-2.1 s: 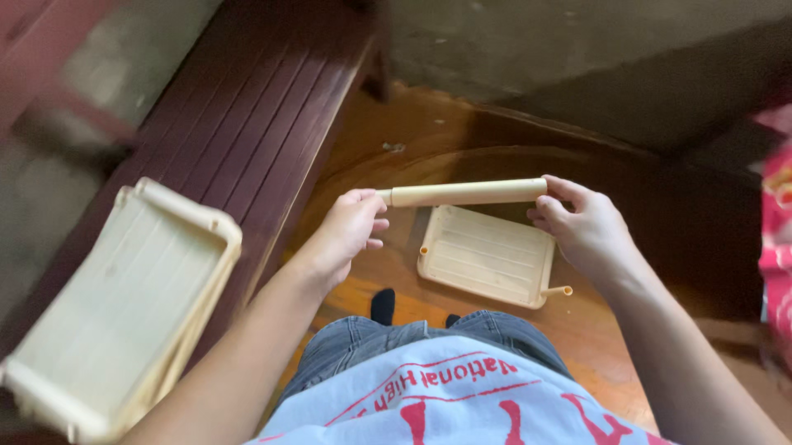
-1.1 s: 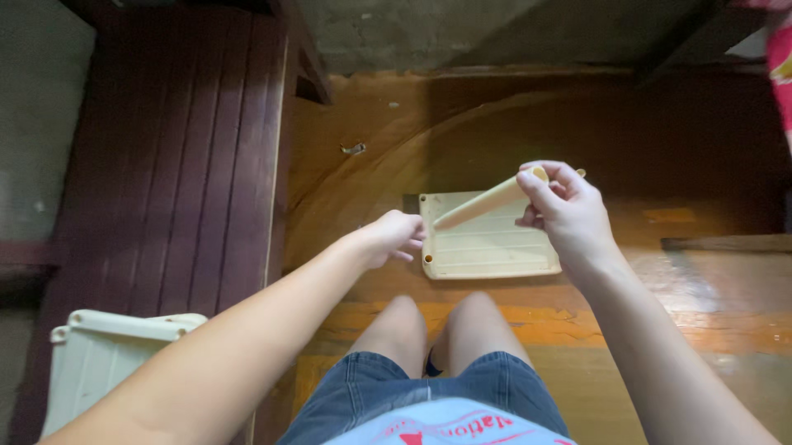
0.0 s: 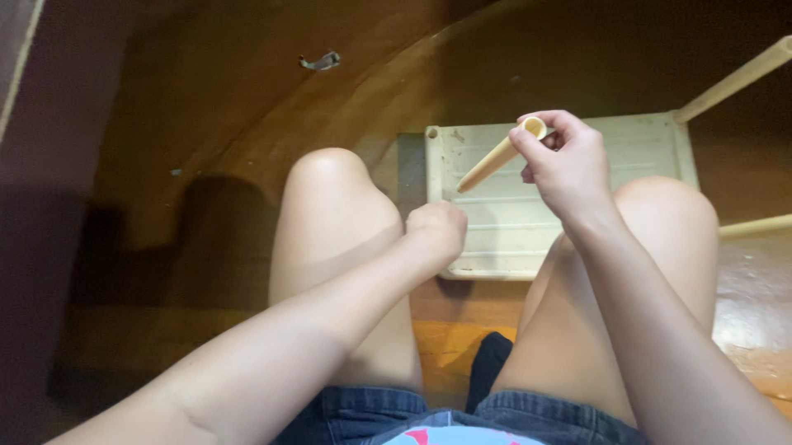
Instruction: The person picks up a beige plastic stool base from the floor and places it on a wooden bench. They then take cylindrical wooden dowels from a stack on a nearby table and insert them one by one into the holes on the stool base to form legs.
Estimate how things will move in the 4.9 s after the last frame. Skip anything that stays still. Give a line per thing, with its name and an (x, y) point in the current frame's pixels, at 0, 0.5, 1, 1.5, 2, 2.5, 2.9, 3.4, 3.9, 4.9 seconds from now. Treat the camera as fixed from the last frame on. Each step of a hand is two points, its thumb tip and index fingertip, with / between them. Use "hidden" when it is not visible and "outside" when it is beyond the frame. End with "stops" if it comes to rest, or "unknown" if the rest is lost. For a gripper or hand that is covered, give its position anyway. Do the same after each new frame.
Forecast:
beige plastic stool base: (559, 198) (558, 198) (575, 225) (610, 265) stops
beige cylindrical leg tube: (497, 157) (492, 161) (490, 161) (475, 160) (469, 162) (464, 161) (463, 164) stops
left hand: (447, 230)/(447, 230) (449, 291)/(450, 265) (446, 292)/(453, 285) (490, 264)/(444, 264) (447, 163)/(458, 156) (449, 162)/(462, 151) (449, 161)/(458, 147) (445, 161)/(454, 141) (445, 161)/(449, 144) (447, 160)/(451, 151)
right hand: (514, 130)/(520, 125) (507, 138)/(511, 131) (501, 142)/(503, 132) (486, 149)/(491, 129) (471, 151)/(476, 132) (467, 153)/(469, 134) (455, 148)/(476, 135) (458, 145)/(481, 139) (443, 147)/(469, 140) (451, 148)/(466, 138)

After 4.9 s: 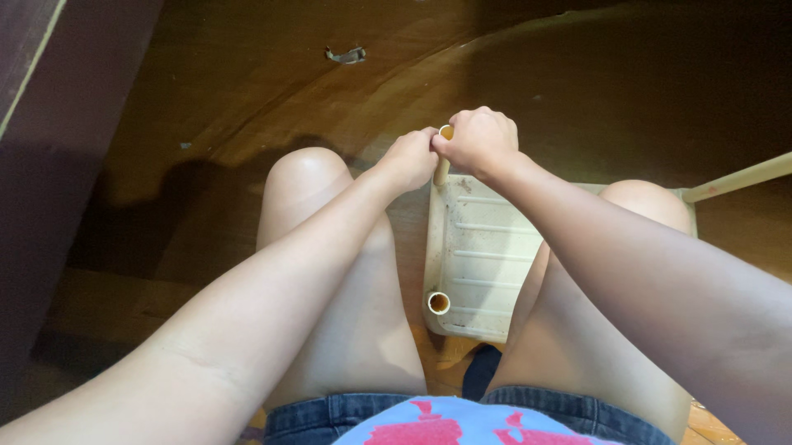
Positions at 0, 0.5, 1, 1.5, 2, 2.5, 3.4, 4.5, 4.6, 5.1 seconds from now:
beige plastic stool base: (561, 265) (561, 265) (561, 265) (577, 217) (574, 206) (514, 170) (504, 141) stops
beige cylindrical leg tube: (443, 159) (444, 158) (436, 133) (490, 60) (491, 35) (418, 9) (382, 22) (388, 8) stops
left hand: (433, 151)/(439, 143) (427, 153)/(436, 137) (443, 272)/(423, 273) (452, 182)/(444, 169) (444, 143)/(431, 133) (364, 105)/(349, 106) (369, 114)/(358, 129) (396, 109)/(396, 98) (402, 106)/(403, 96) (464, 84)/(481, 81)
right hand: (438, 139)/(454, 132) (431, 135)/(461, 146) (451, 157)/(463, 149) (519, 134)/(517, 143) (609, 110)/(597, 119) (678, 219)/(682, 242) (672, 137)/(673, 147) (653, 107)/(640, 98) (637, 101)/(622, 91) (578, 85)/(561, 75)

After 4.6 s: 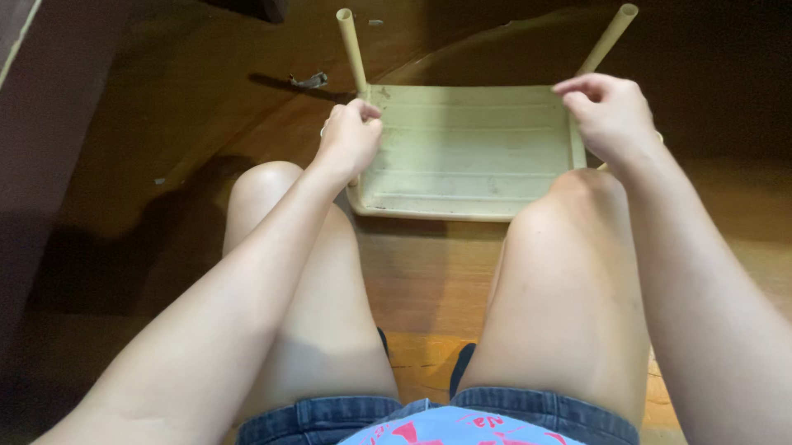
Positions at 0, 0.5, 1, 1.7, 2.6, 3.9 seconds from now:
left hand: (373, 125)/(374, 117) (419, 96)/(435, 94) outside unknown
right hand: (571, 98)/(559, 91) (513, 87)/(499, 81) outside unknown

